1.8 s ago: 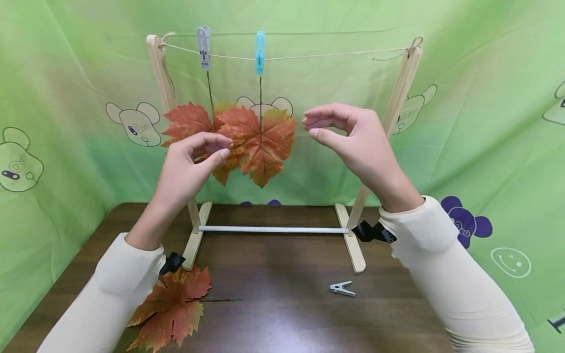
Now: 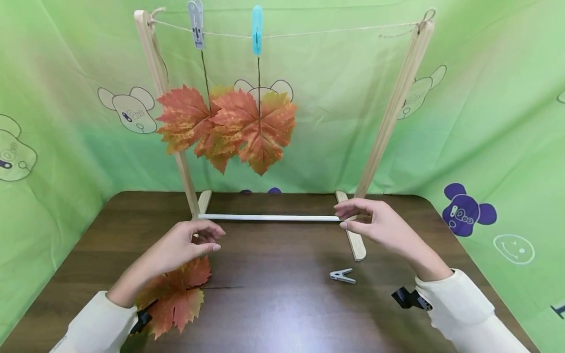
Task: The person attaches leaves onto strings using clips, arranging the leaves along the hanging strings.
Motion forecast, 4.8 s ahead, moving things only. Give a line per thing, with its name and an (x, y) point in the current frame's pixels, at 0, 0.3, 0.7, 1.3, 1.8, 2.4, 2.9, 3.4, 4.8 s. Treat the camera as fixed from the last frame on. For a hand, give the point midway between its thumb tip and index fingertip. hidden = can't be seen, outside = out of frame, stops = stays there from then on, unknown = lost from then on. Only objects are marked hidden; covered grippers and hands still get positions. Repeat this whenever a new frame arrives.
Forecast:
orange-red maple leaf: (175, 295) (175, 295) (175, 295) (175, 295) (175, 295) (172, 298) (173, 297) (175, 297) (188, 295)
pale gray-blue clothespin: (342, 277) (342, 277) (342, 277) (342, 277) (342, 277) (340, 274) (341, 274) (341, 275) (343, 254)
left hand: (237, 243) (237, 260) (235, 272) (236, 287) (236, 290) (234, 286) (235, 282) (238, 279) (247, 268)
right hand: (351, 217) (354, 229) (353, 243) (350, 259) (351, 267) (353, 272) (355, 275) (362, 280) (359, 252)

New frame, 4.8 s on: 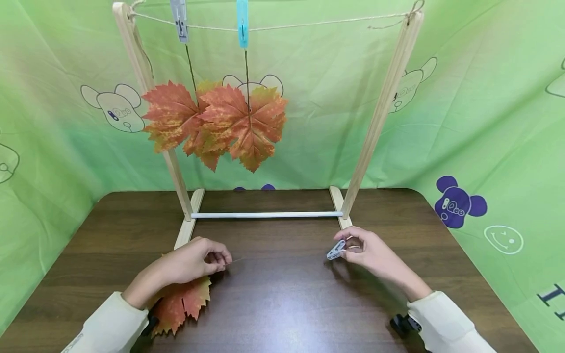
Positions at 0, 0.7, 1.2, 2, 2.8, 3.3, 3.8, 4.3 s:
orange-red maple leaf: (179, 296) (200, 283) (222, 268) (262, 237) (292, 197) (303, 175) (315, 155) (320, 146)
pale gray-blue clothespin: (336, 250) (339, 234) (338, 220) (336, 182) (337, 146) (338, 116) (338, 83) (339, 57)
left hand: (241, 266) (260, 246) (277, 226) (304, 189) (321, 144) (326, 116) (337, 93) (343, 81)
right hand: (352, 247) (353, 230) (351, 214) (348, 175) (350, 138) (352, 107) (355, 73) (357, 42)

